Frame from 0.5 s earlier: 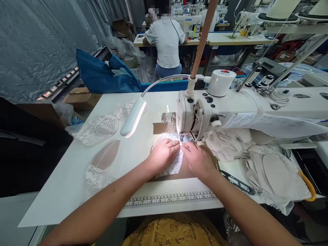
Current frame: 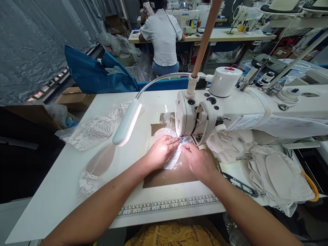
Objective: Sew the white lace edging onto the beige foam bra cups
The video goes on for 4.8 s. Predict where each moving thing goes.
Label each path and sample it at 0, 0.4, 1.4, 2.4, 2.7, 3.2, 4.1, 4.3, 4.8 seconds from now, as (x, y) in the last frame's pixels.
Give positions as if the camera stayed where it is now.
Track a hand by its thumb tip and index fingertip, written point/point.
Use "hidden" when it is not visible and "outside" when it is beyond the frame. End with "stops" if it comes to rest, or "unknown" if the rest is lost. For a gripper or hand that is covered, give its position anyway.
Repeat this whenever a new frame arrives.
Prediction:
beige foam bra cup with white lace: (168, 148) (166, 146) (100, 162) stops
beige foam bra cup with white lace: (97, 169) (97, 169) (88, 192) (208, 189) (174, 201) (175, 210) (173, 200) (173, 196) (179, 196)
left hand: (177, 149)/(183, 144) (177, 148)/(181, 141) (74, 185)/(84, 179) (139, 211)/(139, 173) (146, 196)/(152, 188) (156, 219)/(157, 175) (161, 214)/(166, 191) (154, 208)/(164, 189) (151, 219)/(151, 217)
right hand: (191, 153)/(181, 146) (192, 154)/(180, 146) (183, 163)/(178, 156) (190, 233)/(191, 230) (190, 208)/(195, 215) (173, 215)/(174, 203) (183, 197)/(188, 203) (183, 199)/(190, 206) (187, 194)/(190, 193)

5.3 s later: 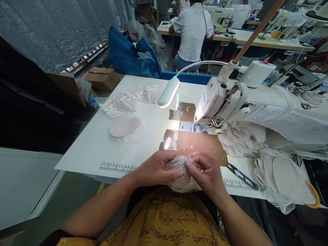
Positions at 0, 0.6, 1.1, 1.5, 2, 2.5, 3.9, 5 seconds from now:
beige foam bra cup with white lace: (182, 174) (186, 172) (163, 117) (180, 129) (180, 131) (181, 127) (182, 150) (178, 138)
left hand: (183, 173)/(181, 170) (189, 160)/(184, 166) (168, 118)/(165, 125) (195, 143)/(190, 147) (194, 137)/(193, 136) (191, 133)/(195, 130) (188, 143)/(194, 135) (187, 138)/(186, 141)
right hand: (187, 163)/(189, 170) (189, 159)/(193, 163) (210, 145)/(208, 145) (201, 141)/(194, 142) (200, 140)/(193, 136) (202, 141)/(192, 132) (201, 141)/(194, 139) (206, 141)/(196, 138)

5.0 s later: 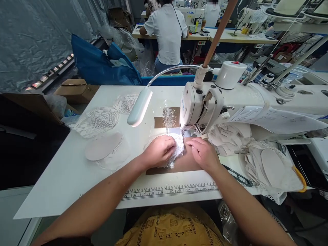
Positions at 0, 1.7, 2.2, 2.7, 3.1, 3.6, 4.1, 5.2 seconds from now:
beige foam bra cup with white lace: (167, 149) hidden hidden (177, 142) (170, 146) (167, 147) stops

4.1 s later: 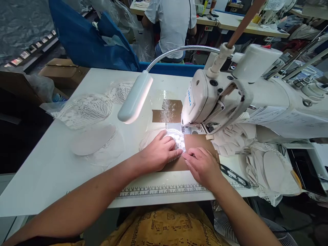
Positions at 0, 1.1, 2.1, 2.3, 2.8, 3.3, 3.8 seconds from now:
beige foam bra cup with white lace: (165, 143) (164, 143) (165, 133) (164, 129) (164, 127) (163, 129) (167, 146)
left hand: (175, 153)/(183, 151) (174, 151)/(182, 144) (169, 141)/(181, 135) (172, 136)/(181, 131) (171, 134)/(181, 132) (172, 133)/(180, 129) (178, 142)/(180, 136)
right hand: (188, 160)/(183, 158) (194, 155)/(184, 153) (193, 147)/(186, 147) (192, 144)/(183, 139) (192, 144)/(182, 136) (191, 142)/(182, 135) (192, 141)/(184, 136)

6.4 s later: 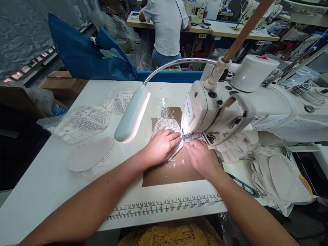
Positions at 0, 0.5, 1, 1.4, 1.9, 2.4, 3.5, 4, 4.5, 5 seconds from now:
left hand: (179, 145)/(183, 140) (178, 155)/(184, 149) (178, 154)/(184, 148) (179, 155)/(181, 150) (180, 156)/(183, 150) (181, 156)/(184, 149) (181, 154)/(185, 148) (179, 153)/(183, 146) (179, 160)/(181, 157) (179, 155)/(182, 152)
right hand: (192, 150)/(182, 144) (193, 151)/(183, 143) (194, 151)/(184, 144) (193, 153)/(183, 148) (195, 155)/(183, 150) (195, 155)/(185, 150) (193, 153)/(183, 150) (193, 154)/(183, 149) (193, 151)/(184, 146) (193, 154)/(183, 149)

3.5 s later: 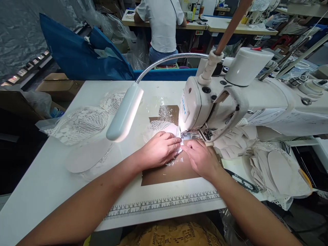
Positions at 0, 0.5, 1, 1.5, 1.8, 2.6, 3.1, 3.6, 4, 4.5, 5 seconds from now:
beige foam bra cup with white lace: (90, 157) (90, 157) (90, 157) (90, 157) (90, 157) (90, 157) (87, 168) (174, 170) (171, 168) (172, 165) (169, 159)
beige foam bra cup with white lace: (165, 138) (165, 136) (166, 137) (166, 135) (164, 131) (162, 126) (154, 125) stops
left hand: (179, 152)/(183, 146) (177, 151)/(181, 144) (177, 158)/(179, 155) (178, 153)/(181, 150) (176, 147)/(180, 141) (162, 138)/(166, 129) (79, 166)/(72, 171) (173, 158)/(180, 146) (176, 143)/(179, 142) (180, 152)/(182, 147) (178, 150)/(183, 141)
right hand: (191, 151)/(181, 148) (192, 151)/(182, 147) (192, 149)/(183, 144) (191, 152)/(181, 147) (191, 149)/(181, 142) (190, 150)/(182, 145) (191, 151)/(183, 148) (190, 153)/(189, 158) (186, 155)/(185, 156) (187, 151)/(186, 152) (187, 150)/(183, 146)

